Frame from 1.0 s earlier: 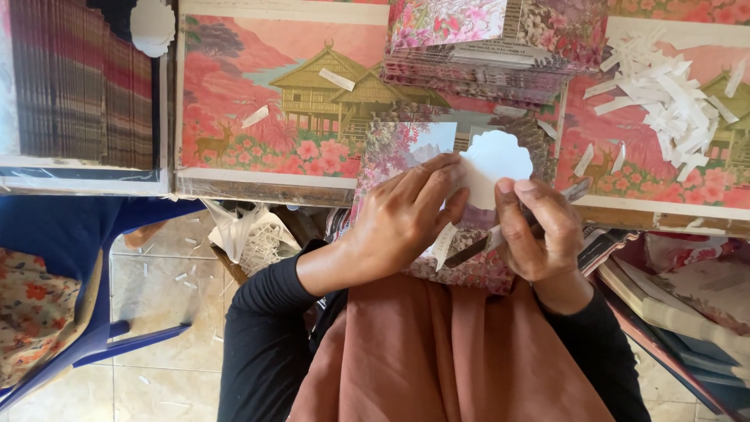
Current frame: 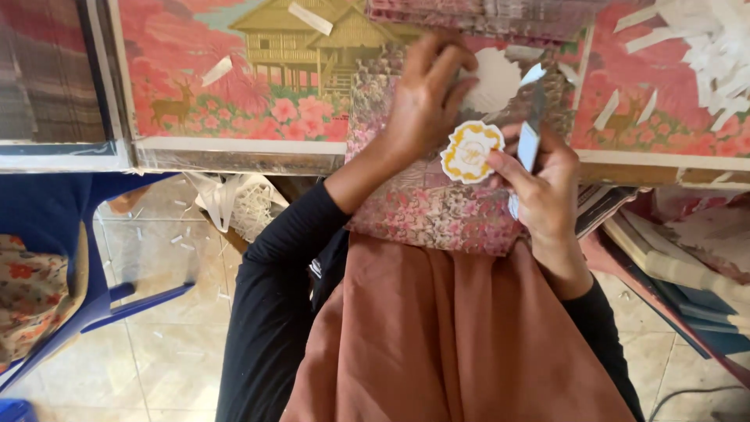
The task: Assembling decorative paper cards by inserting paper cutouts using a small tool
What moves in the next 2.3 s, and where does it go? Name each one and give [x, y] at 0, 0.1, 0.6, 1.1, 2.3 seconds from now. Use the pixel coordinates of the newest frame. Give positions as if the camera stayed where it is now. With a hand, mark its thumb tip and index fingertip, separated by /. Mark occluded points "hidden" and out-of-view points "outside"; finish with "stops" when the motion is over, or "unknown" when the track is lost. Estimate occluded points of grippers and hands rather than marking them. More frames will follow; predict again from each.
scalloped white and gold paper label: [471, 152] [467, 151] [451, 152] [447, 149] [454, 145]
small craft knife: [531, 131] [520, 132] [492, 129] [471, 130] outside
pink floral folding card: [480, 9] [480, 9] hidden hidden outside
left hand: [465, 72]/[466, 71] [447, 77]/[443, 72] [440, 149]/[417, 156] [438, 150]/[410, 153] [489, 92]/[482, 50]
right hand: [490, 154]/[501, 138] [483, 149]/[495, 135] [454, 149]/[468, 130] [451, 149]/[480, 122] outside

